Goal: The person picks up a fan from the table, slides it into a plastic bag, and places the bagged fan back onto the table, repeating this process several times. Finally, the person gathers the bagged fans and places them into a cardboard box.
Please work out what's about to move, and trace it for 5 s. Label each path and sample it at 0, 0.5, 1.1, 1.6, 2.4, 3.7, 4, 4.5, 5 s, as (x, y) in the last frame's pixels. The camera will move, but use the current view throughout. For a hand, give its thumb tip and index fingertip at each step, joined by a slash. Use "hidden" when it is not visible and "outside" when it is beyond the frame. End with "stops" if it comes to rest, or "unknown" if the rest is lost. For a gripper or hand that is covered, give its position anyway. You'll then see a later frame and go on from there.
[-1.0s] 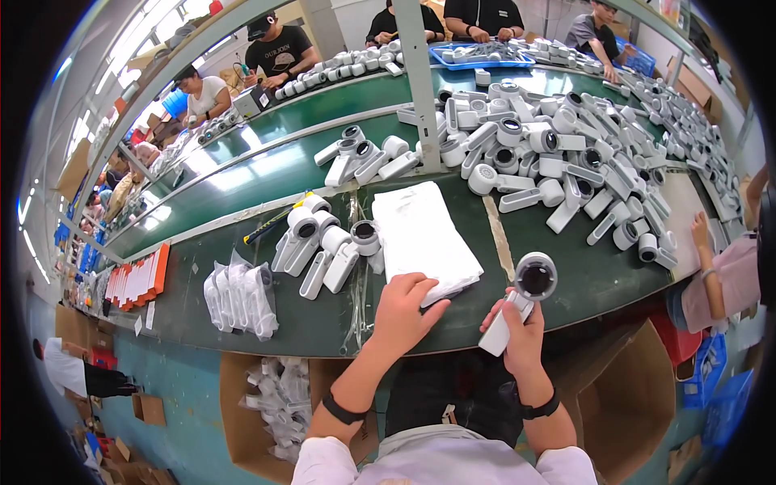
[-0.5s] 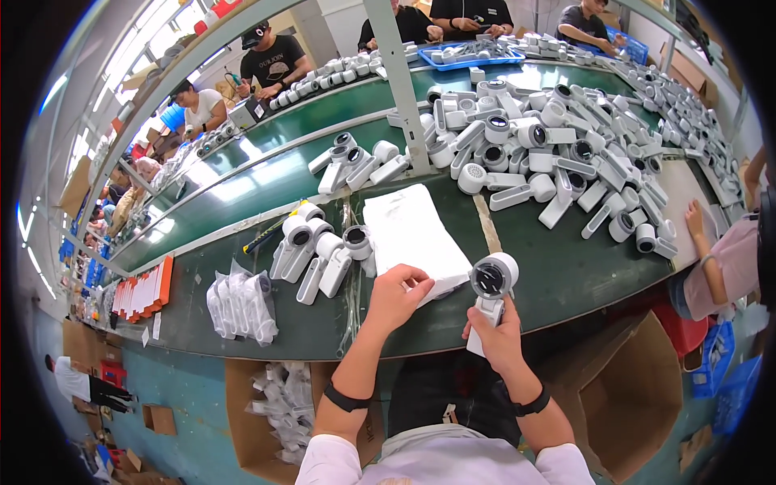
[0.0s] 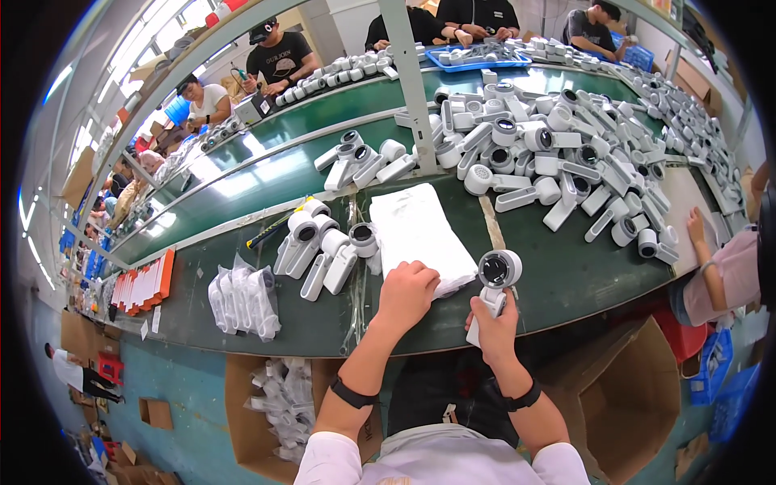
white handheld fan: (492, 291) (488, 277) (472, 271) (491, 286) (501, 336) (463, 277) (426, 279) (370, 271) (195, 321)
clear plastic bag: (422, 240) (425, 243) (425, 253) (432, 263) (459, 283) (460, 273) (431, 277) (376, 279) (198, 318)
left hand: (438, 285)/(434, 275) (437, 268)/(436, 269) (434, 273)/(439, 273) (416, 267)/(423, 267) (467, 268)/(471, 266) (450, 312)/(440, 285) (432, 313)/(432, 293) (383, 314)/(371, 291) (213, 338)/(201, 339)
right hand: (474, 297)/(485, 289) (464, 288)/(478, 275) (447, 286)/(463, 268) (464, 299)/(481, 280) (505, 340)/(497, 306) (468, 282)/(467, 268) (466, 282)/(465, 271) (440, 320)/(439, 310) (444, 323)/(445, 319)

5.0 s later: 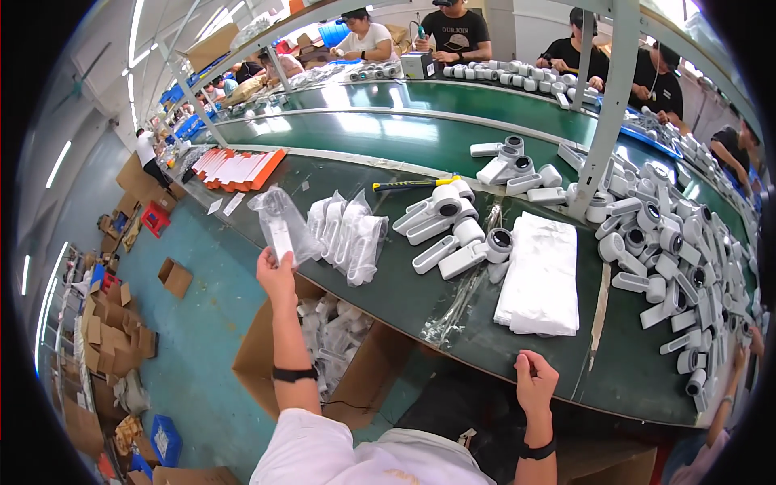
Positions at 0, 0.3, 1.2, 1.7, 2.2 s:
white handheld fan: (279, 228) (300, 224) (302, 215) stops
clear plastic bag: (285, 227) (302, 223) (302, 213) stops
bunch of bagged white fans: (347, 235) (347, 235) (347, 222) stops
left hand: (289, 253)/(275, 247) (297, 245)/(285, 236) (348, 251)/(327, 216) (346, 253)/(335, 221) (346, 249)/(339, 221)

